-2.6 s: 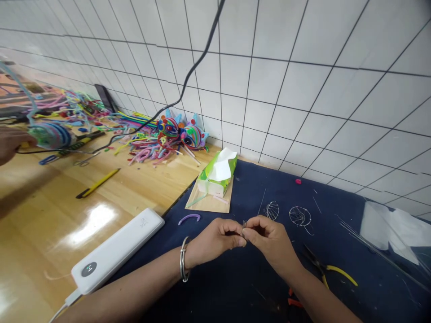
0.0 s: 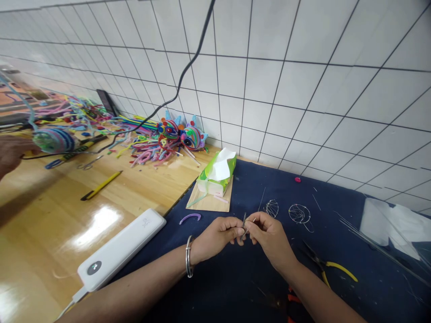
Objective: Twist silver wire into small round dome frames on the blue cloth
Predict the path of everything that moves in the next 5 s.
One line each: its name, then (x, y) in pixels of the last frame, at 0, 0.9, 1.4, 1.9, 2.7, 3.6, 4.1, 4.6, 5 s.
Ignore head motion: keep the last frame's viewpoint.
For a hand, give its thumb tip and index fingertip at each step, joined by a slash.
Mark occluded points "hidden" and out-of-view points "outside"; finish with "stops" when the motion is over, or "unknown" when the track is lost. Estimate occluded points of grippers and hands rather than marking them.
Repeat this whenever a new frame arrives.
bunch of short silver wires: (244, 228) (244, 230) (244, 232) (245, 231) (245, 230) (245, 230) (244, 231) (246, 225) (237, 213)
left hand: (245, 229)/(245, 240) (244, 228)/(243, 238) (245, 230)/(244, 240) (245, 229)/(245, 240) (245, 228)/(244, 239) (245, 229)/(244, 240) (246, 229)/(244, 240) (249, 238)/(247, 244) (244, 227)/(244, 232)
right hand: (250, 223)/(249, 225) (249, 223)/(249, 226) (248, 224)/(248, 228) (249, 224)/(249, 227) (249, 224)/(249, 227) (249, 223)/(249, 227) (248, 224)/(248, 227) (248, 227)/(246, 229) (304, 196)/(302, 198)

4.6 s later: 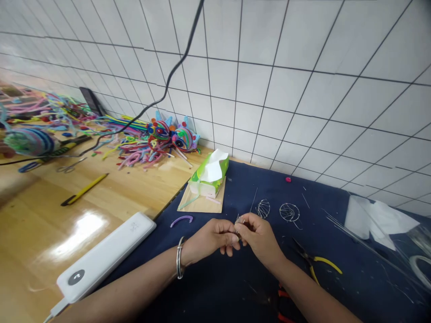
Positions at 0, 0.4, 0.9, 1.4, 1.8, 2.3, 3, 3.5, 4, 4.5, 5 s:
bunch of short silver wires: (237, 224) (228, 213) (224, 212) (224, 211) (212, 201) (219, 217) hidden hidden hidden hidden hidden
long straight silver wire: (253, 199) (253, 199) (253, 199) (253, 199) (253, 199) (253, 199) (253, 199) (250, 206) (235, 204) hidden hidden
short silver wire piece: (306, 201) (304, 199) (303, 197) (284, 202) hidden hidden hidden hidden hidden hidden hidden
left hand: (239, 237)/(238, 243) (235, 226)/(235, 231) (231, 220)/(232, 223) (227, 217)/(228, 221) (208, 206)/(207, 209) (214, 207)/(216, 204) (223, 220)/(225, 219) (225, 222)/(226, 220) (227, 219)/(229, 218) (223, 214)/(226, 213) (218, 208)/(218, 208)
right hand: (239, 227)/(237, 228) (292, 195)/(290, 196) (304, 198)/(308, 200) (289, 207)/(285, 202) (218, 207)/(215, 204) (222, 211)/(223, 207) (238, 226)/(239, 219) (242, 225)/(240, 223) (245, 230)/(238, 220) (235, 228)/(229, 227) (290, 295)/(281, 289)

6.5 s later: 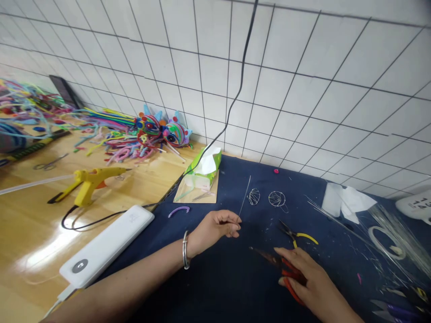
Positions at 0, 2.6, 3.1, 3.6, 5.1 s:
long straight silver wire: (244, 197) (272, 260) (242, 249) (254, 252) hidden
red-handled scissors: (284, 267) hidden hidden (352, 317) hidden
left hand: (238, 227)/(240, 224) (261, 309)/(265, 304) (261, 315)/(264, 312) (255, 264)/(254, 260) (205, 194)/(208, 192)

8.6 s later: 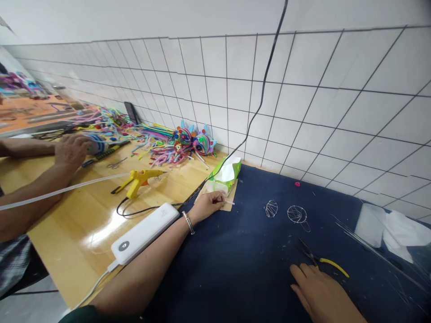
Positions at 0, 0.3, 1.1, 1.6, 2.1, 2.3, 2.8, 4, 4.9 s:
right hand: (301, 283)/(295, 279) (302, 281)/(296, 280) (297, 278)/(293, 277) (298, 279)/(293, 277) (299, 281)/(294, 280) (296, 278)/(292, 280) (225, 203)/(222, 197) (214, 199)/(215, 202) (228, 228)/(229, 232)

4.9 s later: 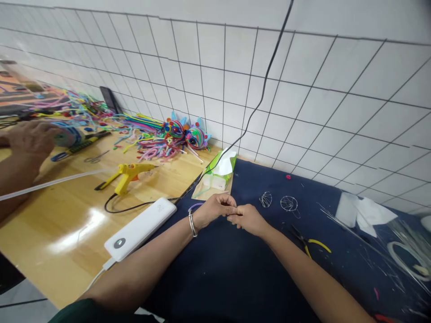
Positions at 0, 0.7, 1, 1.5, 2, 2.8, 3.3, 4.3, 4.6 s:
bunch of short silver wires: hidden (235, 224) (233, 233) (258, 233) stops
left hand: (237, 210)/(235, 209) (236, 212)/(235, 212) (239, 224)/(237, 222) (247, 226)/(251, 227) (264, 228)/(259, 228) (259, 220)/(258, 223) (264, 215)/(262, 216) (267, 217)/(266, 217) (266, 219)/(264, 219)
right hand: (229, 218)/(230, 221) (236, 223)/(238, 228) (244, 232)/(247, 235) (250, 237)/(254, 237) (269, 234)/(266, 236) (268, 227)/(265, 227) (271, 218)/(268, 217) stops

